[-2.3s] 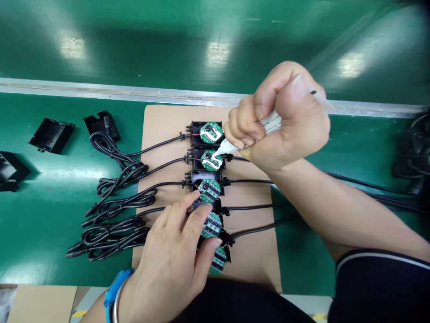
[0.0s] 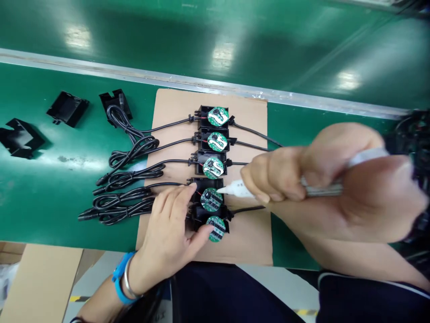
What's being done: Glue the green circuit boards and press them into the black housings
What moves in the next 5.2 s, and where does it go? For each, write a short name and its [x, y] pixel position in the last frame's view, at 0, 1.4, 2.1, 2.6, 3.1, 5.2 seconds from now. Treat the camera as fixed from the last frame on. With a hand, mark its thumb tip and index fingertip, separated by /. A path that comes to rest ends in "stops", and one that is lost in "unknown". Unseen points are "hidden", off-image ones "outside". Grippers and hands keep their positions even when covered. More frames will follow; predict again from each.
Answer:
white glue tube: [316, 187] [281, 204] [293, 269] [300, 273] [304, 261] [333, 122]
left hand: [207, 221]/[195, 186] [210, 239]/[201, 213] [213, 239]/[204, 217] [211, 237]/[204, 215] [210, 235]/[204, 213] [173, 220]/[181, 208]

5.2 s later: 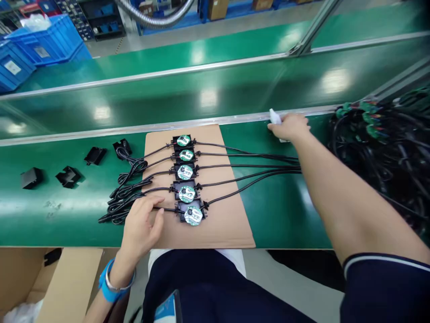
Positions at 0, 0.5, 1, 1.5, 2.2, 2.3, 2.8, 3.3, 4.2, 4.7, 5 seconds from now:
left hand: [161, 211]/[165, 201] [173, 215]/[175, 213] [177, 224]/[177, 225] [177, 218]/[177, 221] [174, 211]/[177, 216] [173, 212]/[176, 218] [175, 217]/[179, 213] [176, 217]/[177, 227] [179, 228]/[187, 228] [182, 230]/[199, 217] [183, 231]/[197, 216]
right hand: [261, 120]/[284, 119] [220, 209]/[216, 208] [229, 231]/[221, 231] [210, 225]/[199, 215] [204, 221]/[194, 214] [204, 221]/[194, 215] [203, 221]/[194, 216] [205, 223]/[200, 221] [208, 219]/[210, 227] [208, 217]/[213, 226] [208, 217]/[209, 223]

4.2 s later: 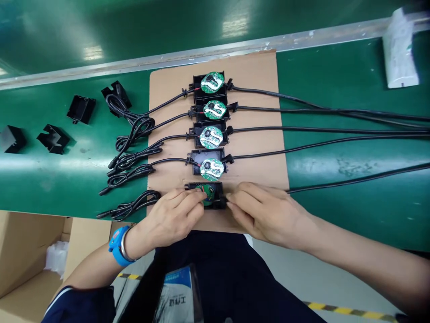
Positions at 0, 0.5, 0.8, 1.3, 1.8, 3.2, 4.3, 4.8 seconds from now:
wired green circuit board with black housing: [209, 195] [210, 195] [208, 195] [207, 200] [204, 196] [207, 205] stops
wired green circuit board with black housing: [211, 168] [211, 168] [211, 168] [211, 168] [211, 168] [204, 162] [207, 169] [209, 170]
left hand: [193, 208]/[202, 207] [197, 212]/[220, 197] [199, 212]/[217, 195] [188, 216]/[206, 203] [183, 198]/[186, 197] [182, 168]/[180, 173] [184, 171]/[188, 171] [200, 181]/[202, 182]
right hand: [234, 202]/[235, 210] [233, 198]/[238, 209] [232, 197]/[232, 203] [229, 206]/[223, 202] [188, 215]/[191, 200] [226, 175]/[211, 166] [220, 185]/[205, 170] [238, 182]/[240, 187]

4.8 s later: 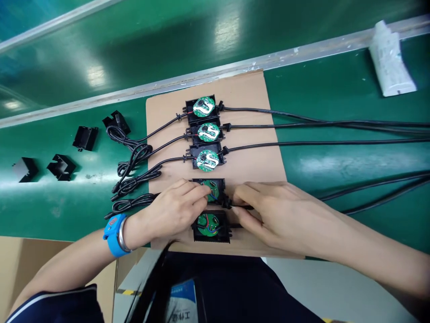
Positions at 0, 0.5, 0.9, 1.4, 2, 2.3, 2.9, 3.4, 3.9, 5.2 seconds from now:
wired green circuit board with black housing: [210, 190] [211, 190] [210, 190] [211, 190] [211, 191] [205, 192] [208, 200] stops
left hand: [202, 203]/[204, 203] [204, 203]/[207, 202] [203, 205]/[222, 197] [204, 205]/[221, 192] [201, 205]/[218, 190] [187, 192]/[189, 191] [181, 169]/[185, 161] [180, 163]/[178, 165] [186, 158]/[185, 159] [203, 174]/[204, 174]
right hand: [240, 203]/[243, 208] [235, 191]/[234, 194] [238, 195]/[243, 209] [235, 190]/[229, 189] [236, 189]/[231, 193] [204, 211]/[198, 190] [227, 175]/[216, 165] [257, 168]/[234, 163] [218, 166]/[210, 159] [227, 169]/[217, 162]

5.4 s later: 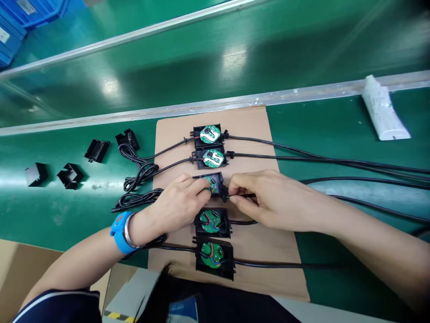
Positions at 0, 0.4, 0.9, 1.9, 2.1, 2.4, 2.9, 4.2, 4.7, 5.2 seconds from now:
wired green circuit board with black housing: [212, 186] [211, 189] [215, 188] [205, 191] [204, 195] [206, 198] stops
left hand: [205, 197]/[205, 198] [203, 199]/[208, 199] [202, 202]/[216, 193] [189, 193]/[191, 195] [189, 190]/[191, 191] [186, 162]/[188, 152] [191, 160]/[190, 161] [191, 161]/[188, 167] [190, 166]/[196, 161] [206, 174]/[205, 168]
right hand: [235, 198]/[235, 200] [231, 189]/[234, 194] [234, 188]/[234, 195] [198, 206]/[201, 197] [207, 206]/[203, 199] [236, 158]/[232, 153] [237, 161]/[229, 165] [221, 176]/[214, 177] [222, 175]/[215, 175] [227, 179]/[212, 167]

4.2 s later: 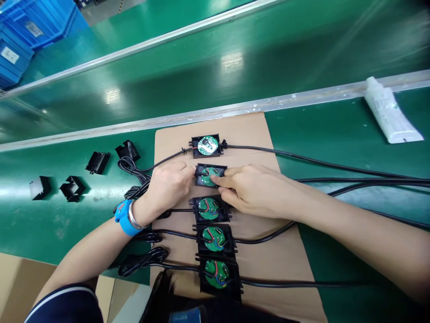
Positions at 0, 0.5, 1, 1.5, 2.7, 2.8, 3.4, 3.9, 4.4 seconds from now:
wired green circuit board with black housing: [210, 176] [210, 176] [214, 177] [213, 177] [219, 178] [220, 175] [204, 181] stops
left hand: [191, 171]/[189, 177] [191, 177]/[197, 171] [206, 184]/[206, 178] [202, 187]/[212, 187] [207, 189]/[221, 177] [209, 189]/[220, 178] [194, 183]/[196, 183] [196, 183]/[197, 184] [194, 184]/[195, 188]
right hand: [223, 186]/[216, 186] [223, 185]/[217, 184] [228, 189]/[213, 177] [236, 189]/[245, 198] [238, 176]/[231, 179] [236, 176]/[232, 181] [208, 193]/[205, 180] [209, 192]/[205, 187] [201, 195]/[209, 197]

